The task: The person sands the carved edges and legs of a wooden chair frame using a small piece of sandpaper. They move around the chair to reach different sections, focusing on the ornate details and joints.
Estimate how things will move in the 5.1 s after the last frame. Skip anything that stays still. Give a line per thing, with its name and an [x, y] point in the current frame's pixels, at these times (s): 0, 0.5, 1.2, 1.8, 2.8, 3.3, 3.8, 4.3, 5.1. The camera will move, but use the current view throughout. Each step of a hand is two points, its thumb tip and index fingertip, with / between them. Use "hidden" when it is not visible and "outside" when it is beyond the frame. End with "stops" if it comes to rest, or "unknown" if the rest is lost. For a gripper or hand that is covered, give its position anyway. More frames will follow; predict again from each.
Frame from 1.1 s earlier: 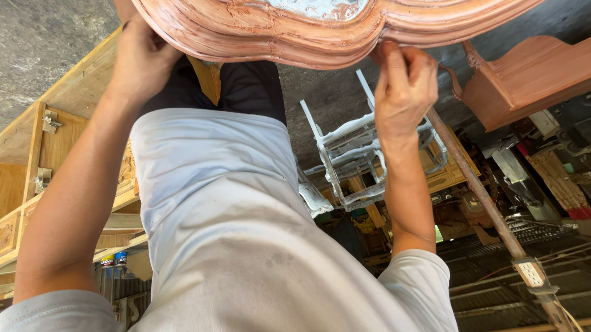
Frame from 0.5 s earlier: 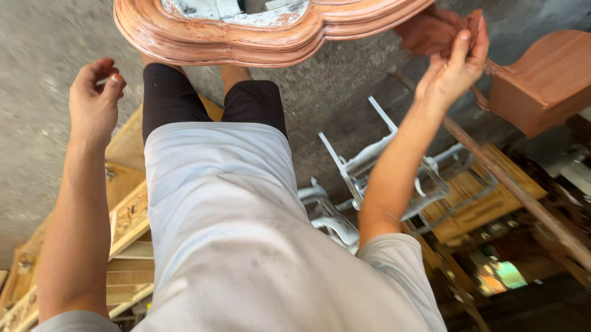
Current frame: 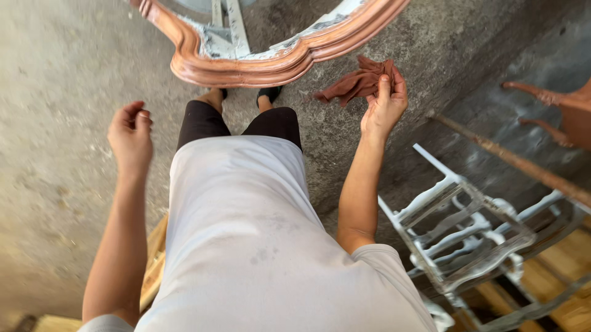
crumpled reddish-brown sanding cloth: [362, 81] [401, 128] outside outside [354, 28] [317, 78] outside [356, 57] [121, 54]
left hand: [151, 108]/[151, 99] [401, 122]/[403, 117] [125, 98]/[120, 88] [128, 140]/[123, 137] [121, 139]/[113, 135] [82, 118]/[80, 115] [67, 134]/[56, 124] [38, 130]/[24, 112] outside
right hand: [385, 75]/[390, 64] [413, 138]/[422, 124] outside outside outside [339, 79]/[338, 62] outside [355, 58]/[372, 45] [123, 73]/[142, 59]

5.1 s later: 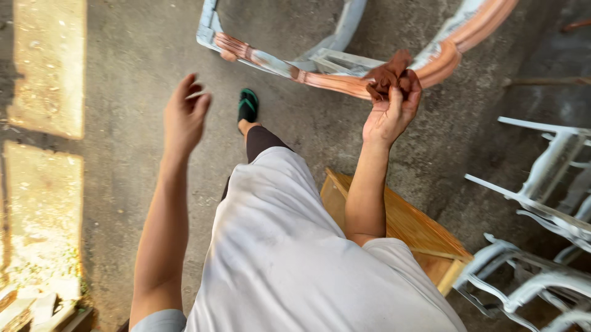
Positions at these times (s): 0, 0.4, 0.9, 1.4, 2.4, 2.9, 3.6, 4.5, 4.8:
crumpled reddish-brown sanding cloth: [388, 77] [180, 8] [177, 5] [169, 70] hidden [251, 57] [256, 72] [237, 37] hidden
left hand: [206, 98]/[195, 79] [165, 14]/[165, 2] [171, 3]/[174, 3] [108, 6]/[117, 4] [203, 32]/[212, 24] [196, 27]/[203, 18] [192, 33]/[199, 22] stops
right hand: [392, 87]/[404, 73] [196, 22]/outside [177, 10]/[186, 2] [177, 78]/[179, 73] unknown

